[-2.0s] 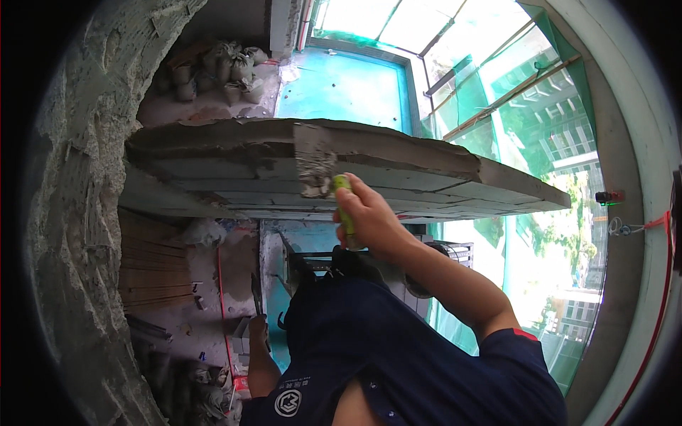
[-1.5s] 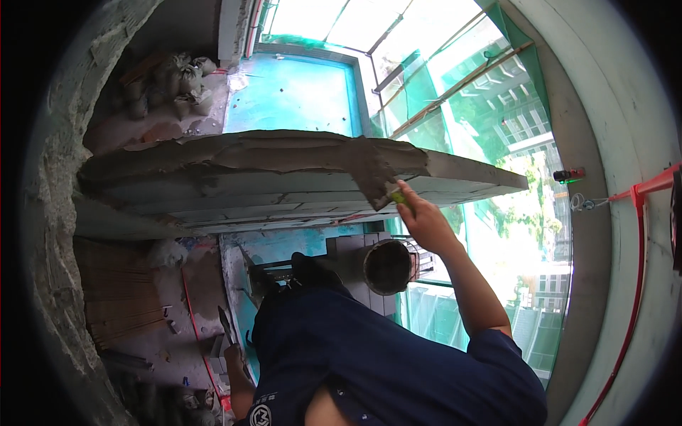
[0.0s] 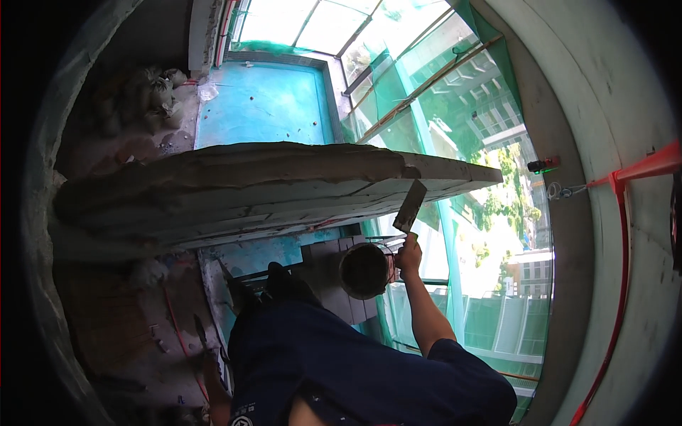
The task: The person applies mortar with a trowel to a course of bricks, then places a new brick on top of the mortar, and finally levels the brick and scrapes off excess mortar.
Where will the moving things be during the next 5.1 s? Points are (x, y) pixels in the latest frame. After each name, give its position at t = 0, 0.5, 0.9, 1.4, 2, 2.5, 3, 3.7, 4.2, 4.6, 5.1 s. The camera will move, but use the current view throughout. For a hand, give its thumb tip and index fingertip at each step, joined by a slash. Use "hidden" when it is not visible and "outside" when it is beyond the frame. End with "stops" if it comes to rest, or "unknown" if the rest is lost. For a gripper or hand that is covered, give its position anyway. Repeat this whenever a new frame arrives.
green-handled trowel: (409, 210) (335, 210) (340, 208) (253, 238) (206, 217) (271, 185) (395, 195) (268, 117) (284, 133) (377, 133) (422, 144)
steel brick cleaver: (201, 333) (196, 324) (199, 334) (198, 331) (214, 340) (207, 346) (213, 341) (221, 335) (232, 367) (221, 351) (219, 333)
left hand: (213, 351)/(217, 354) (208, 351)/(209, 352) (210, 355)/(212, 355) (211, 354)/(212, 353) (227, 359)/(230, 365) (215, 362)/(218, 367) (201, 348)/(201, 353) (229, 358)/(233, 359) (249, 380)/(252, 384) (237, 368)/(241, 374) (235, 351)/(238, 357)
right hand: (413, 234)/(406, 245) (328, 239)/(323, 251) (340, 245)/(337, 255) (284, 268)/(291, 261) (232, 252)/(242, 246) (297, 230)/(294, 241) (383, 223)/(380, 226) (300, 125)/(299, 123) (305, 130)/(309, 123) (394, 138)/(395, 132) (453, 146)/(447, 142)

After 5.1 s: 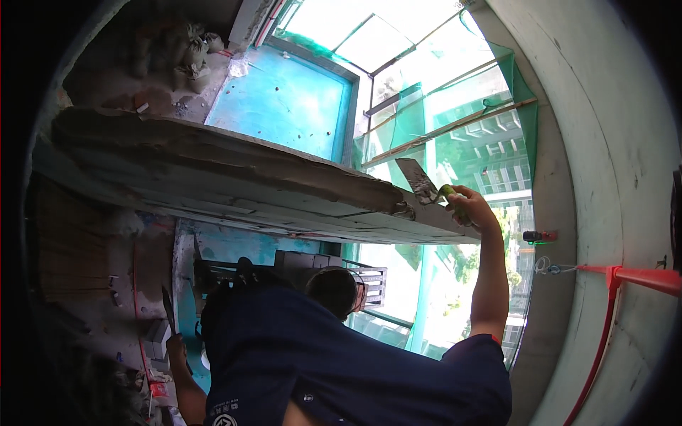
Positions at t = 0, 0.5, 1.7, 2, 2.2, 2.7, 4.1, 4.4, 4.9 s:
green-handled trowel: (421, 184) (414, 188) (441, 190) (431, 209) (415, 227) (417, 222) hidden hidden (339, 302)
steel brick cleaver: (168, 311) (178, 326) (178, 340) (177, 334) (166, 295) (132, 273) hidden hidden (136, 273)
left hand: (179, 333)/(180, 340) (188, 346)/(191, 353) (191, 362)/(195, 367) (182, 347)/(186, 352) (169, 323)/(172, 329) (127, 298)/(127, 304) (146, 269)/(141, 275) (156, 275)/(150, 281) (123, 289)/(115, 286)
right hand: (452, 195)/(447, 190) (430, 201)/(431, 194) (446, 197)/(445, 200) (459, 230)/(455, 224) (439, 262)/(442, 246) (444, 247)/(438, 241) (328, 326)/(340, 322) (332, 325)/(338, 322) (351, 297)/(356, 295)

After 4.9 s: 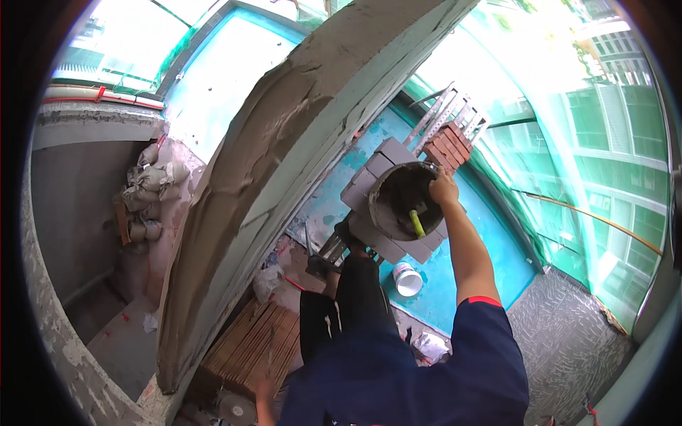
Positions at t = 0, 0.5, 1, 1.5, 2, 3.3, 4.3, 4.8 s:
steel brick cleaver: (270, 351) (274, 347) (278, 342) (294, 295) (365, 230) (405, 304) hidden hidden
mortar bucket: (406, 201) (415, 198) (436, 192) (430, 193) stops
gray concrete block: (378, 230) (378, 230) (378, 230) (378, 230) (378, 230) (378, 230) (372, 216) (363, 211)
left hand: (271, 371)/(268, 372) (280, 403)/(278, 399) (278, 369)/(277, 370) (287, 320)/(287, 319) (335, 299)/(342, 287) (304, 234)/(301, 233) (345, 178)/(344, 186) (328, 171)/(334, 175)
right hand: (437, 182)/(442, 171) (428, 209)/(436, 210) (451, 202)/(455, 204) (401, 251)/(400, 250) (333, 299)/(333, 295) (404, 298)/(405, 301) (435, 264)/(433, 264) (426, 260)/(425, 259)

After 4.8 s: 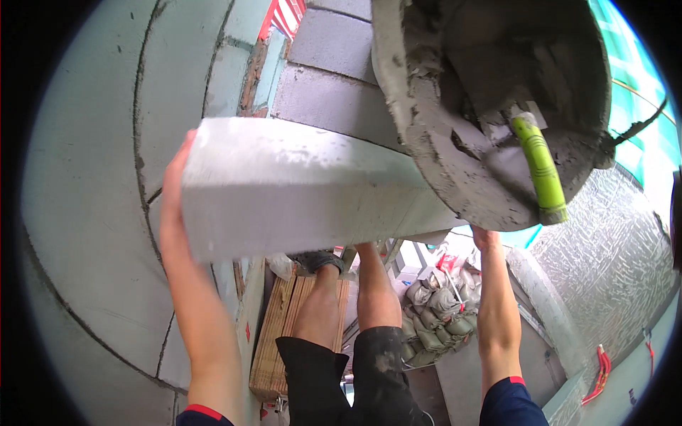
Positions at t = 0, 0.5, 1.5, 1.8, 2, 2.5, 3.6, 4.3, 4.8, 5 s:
green-handled trowel: (517, 119) (517, 119) (517, 119) (517, 119) (517, 119) (517, 119) (498, 62) (621, 197) (514, 403) (468, 314)
gray concrete block: (320, 192) (299, 245) (490, 292) (483, 296) (475, 272) (475, 273) (475, 273) (475, 273) (475, 273) (480, 281)
left hand: (193, 134)/(219, 132) (129, 250)/(150, 197) (497, 288)/(446, 245) (510, 342)/(453, 281) (487, 308)/(434, 255) (493, 372)/(447, 311) (312, 399)/(319, 403) (274, 368)/(274, 361) (394, 373)/(466, 340) (422, 357)/(515, 318)
right hand: (486, 207)/(480, 200) (452, 202)/(457, 188) (543, 273)/(510, 271) (546, 270)/(508, 271) (530, 250)/(494, 250) (592, 155)/(578, 174) (556, 107)/(545, 95) (633, 261)/(635, 231) outside/(440, 425) (378, 337)/(395, 324)

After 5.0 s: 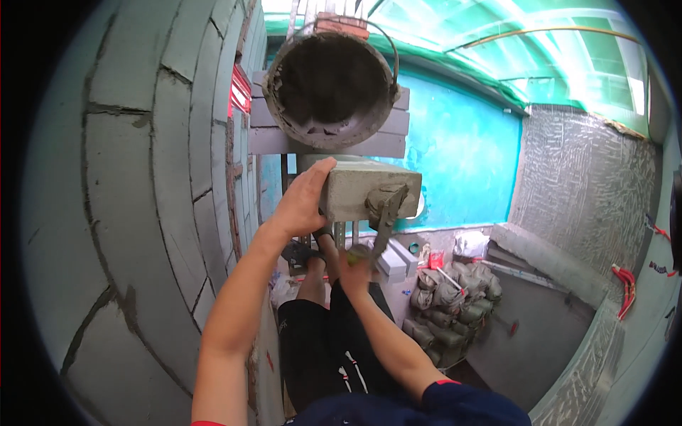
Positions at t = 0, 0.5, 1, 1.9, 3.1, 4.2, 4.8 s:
green-handled trowel: (386, 222) (342, 253) (425, 179) (400, 204) (417, 224) (424, 195) (386, 227)
gray concrete block: (368, 189) (364, 189) (366, 186) (359, 187) (364, 189) (354, 189) (365, 190)
right hand: (337, 258)/(346, 249) (329, 276)/(330, 259) (445, 247)/(455, 241) (450, 231)/(444, 252) (419, 277)/(426, 279) (460, 219)/(464, 238) (378, 278)/(383, 277)

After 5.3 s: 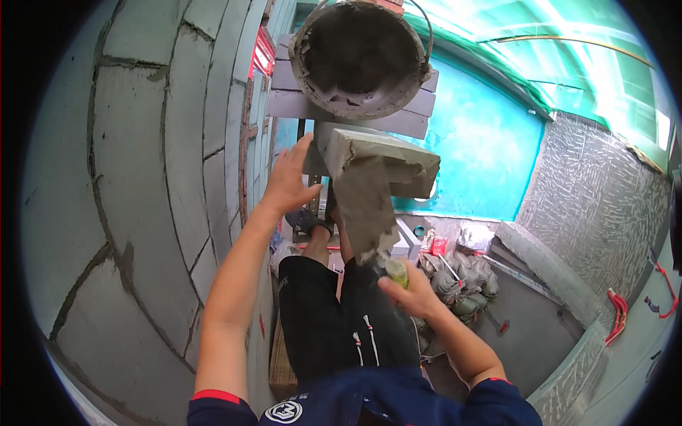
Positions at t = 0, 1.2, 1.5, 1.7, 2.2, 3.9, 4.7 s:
green-handled trowel: (369, 215) (360, 221) (402, 176) (447, 164) (426, 203) (374, 60) (374, 60)
gray concrete block: (377, 160) (377, 160) (377, 160) (377, 160) (377, 160) (384, 165) (424, 182)
left hand: (320, 183)/(310, 135) (285, 255)/(274, 238) (282, 259)/(273, 246) (283, 260)/(275, 248) (279, 256)/(271, 246) (347, 169)/(346, 126) (366, 200)/(366, 140)
right hand: (381, 282)/(389, 276) (362, 271)/(374, 255) (427, 242)/(435, 237) (458, 214)/(462, 223) (433, 247)/(420, 254) (408, 183)/(415, 163) (458, 207)/(466, 186)

